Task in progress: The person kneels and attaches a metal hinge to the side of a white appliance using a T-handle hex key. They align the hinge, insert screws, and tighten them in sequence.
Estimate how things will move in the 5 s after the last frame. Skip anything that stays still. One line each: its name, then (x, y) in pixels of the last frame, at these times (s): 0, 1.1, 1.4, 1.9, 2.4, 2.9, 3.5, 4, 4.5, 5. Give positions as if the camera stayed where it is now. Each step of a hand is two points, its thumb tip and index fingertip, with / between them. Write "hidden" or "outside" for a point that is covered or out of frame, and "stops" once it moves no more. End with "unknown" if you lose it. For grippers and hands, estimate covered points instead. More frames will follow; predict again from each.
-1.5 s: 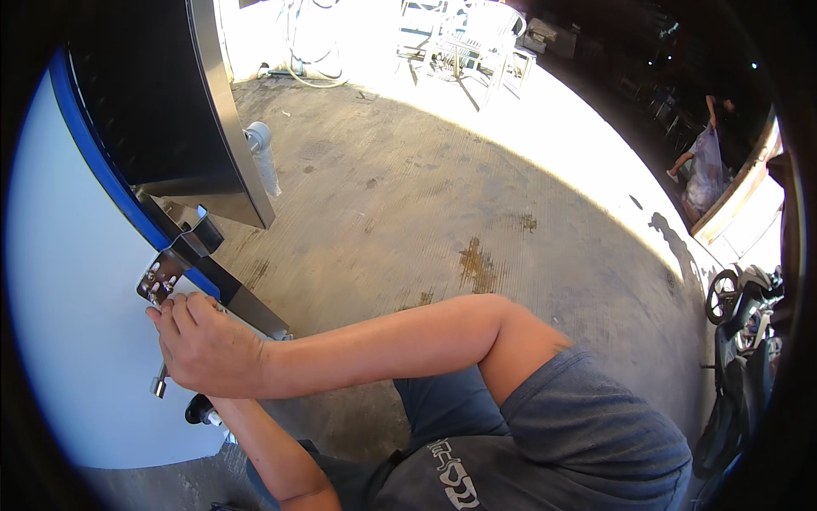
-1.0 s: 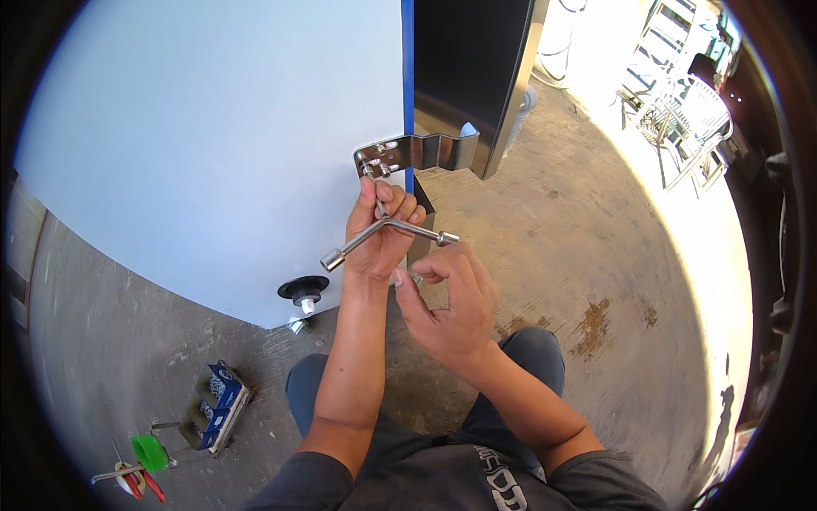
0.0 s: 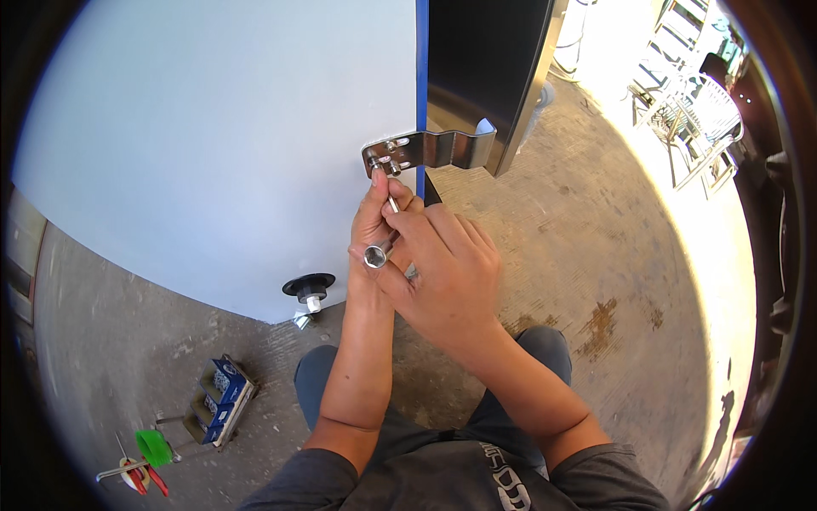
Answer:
Y-shaped metal socket wrench with hex key: (391, 231) (412, 229) (419, 212) (404, 219) (411, 221) (408, 218) (397, 228) (399, 220) (400, 220) (425, 207)
left hand: (369, 172)/(393, 194) (372, 171)/(393, 181) (368, 170)/(390, 176) (372, 172)/(393, 180) (373, 162)/(390, 175) (366, 170)/(390, 172) (370, 170)/(386, 183) (344, 230)/(383, 222) (401, 265)/(394, 251) (433, 222)/(420, 176)
right hand: (395, 226)/(417, 213) (454, 221)/(502, 205) (391, 215)/(403, 208) (410, 245)/(448, 220) (391, 271)/(399, 282) (450, 197)/(423, 200) (384, 264)/(390, 247) (432, 213)/(430, 215) (398, 234)/(398, 232) (399, 235)/(396, 224)

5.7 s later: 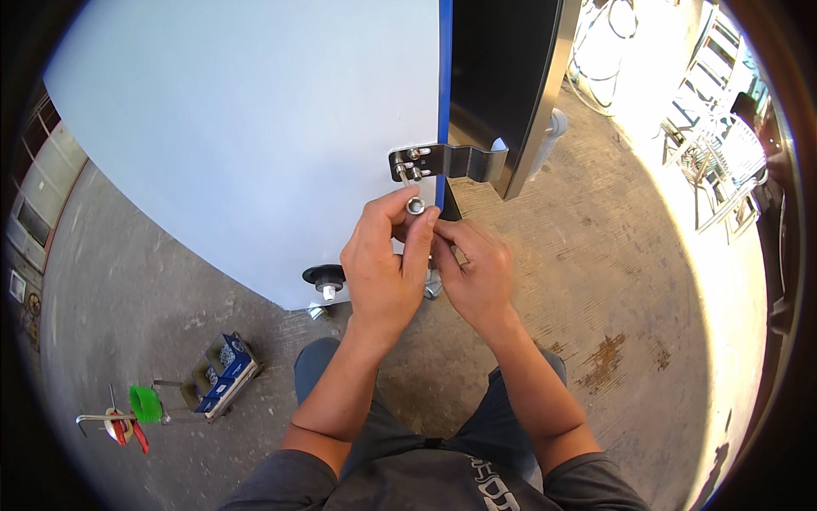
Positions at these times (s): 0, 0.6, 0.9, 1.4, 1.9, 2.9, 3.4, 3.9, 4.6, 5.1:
Y-shaped metal socket wrench with hex key: (415, 208) (418, 216) (440, 207) (415, 215) (423, 215) (413, 215) (416, 214) (411, 216) (411, 216) (406, 205)
left hand: (427, 219)/(411, 197) (391, 247)/(373, 230) (458, 227)/(457, 199) (393, 238)/(373, 214) (396, 244)/(376, 220) (377, 243)/(394, 249) (419, 220)/(402, 197) (395, 249)/(412, 278) (281, 235)/(331, 223) (522, 197)/(496, 215)
right hand: (433, 236)/(435, 223) (458, 207)/(465, 187) (411, 259)/(411, 247) (450, 250)/(455, 243) (472, 208)/(471, 196) (453, 215)/(464, 209) (397, 266)/(409, 236) (435, 221)/(445, 218) (437, 233)/(443, 233) (386, 214)/(370, 218)

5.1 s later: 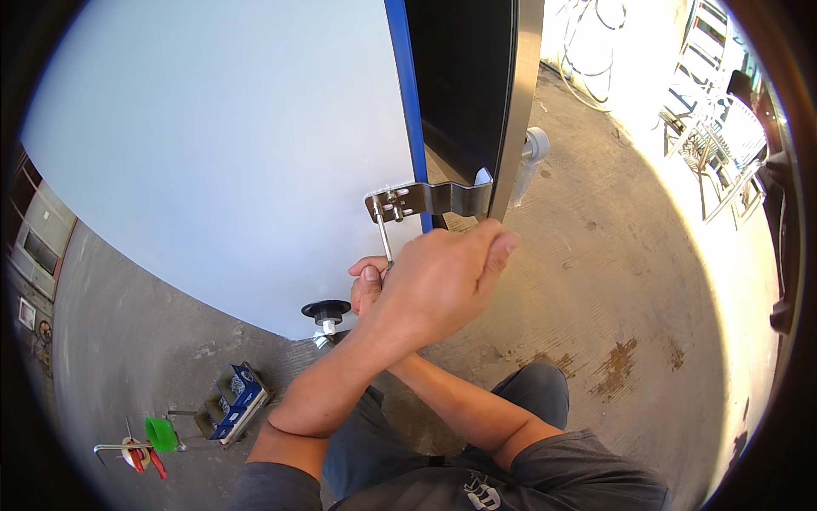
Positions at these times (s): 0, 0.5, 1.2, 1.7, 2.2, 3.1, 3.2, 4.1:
Y-shaped metal socket wrench with hex key: (387, 250) (389, 254) (392, 260) (421, 255) (416, 281) (417, 254) (430, 256) (410, 215)
left hand: (506, 238)/(482, 255) (450, 189)/(452, 215) (391, 284)/(414, 290) (413, 278)/(409, 275) (408, 304)/(404, 280) (390, 292)/(406, 283) (408, 290)/(427, 284) (411, 265)/(414, 268)
right hand: (370, 257)/(355, 261) (360, 286)/(358, 267) (402, 251)/(422, 201) (420, 264)/(447, 259) (413, 283)/(422, 274) (441, 240)/(445, 237) (450, 235)/(456, 232) (441, 250)/(442, 246)

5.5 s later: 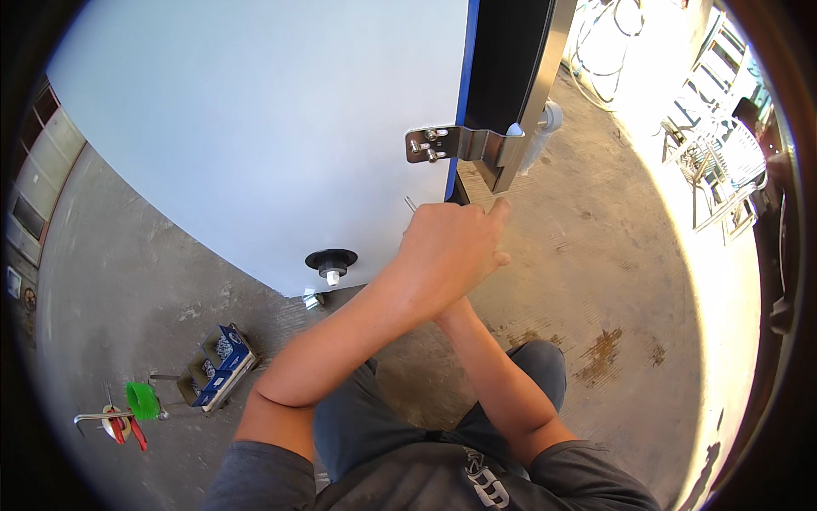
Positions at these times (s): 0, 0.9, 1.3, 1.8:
Y-shaped metal socket wrench with hex key: (412, 206) (502, 275) (520, 286) (513, 343)
left hand: (499, 239)/(497, 203) (387, 225)/(390, 255) (343, 399)/(343, 374) (305, 445)/(317, 432)
right hand: (425, 224)/(409, 227) (492, 258)/(464, 281) (521, 274)/(501, 290) (510, 333)/(489, 351)

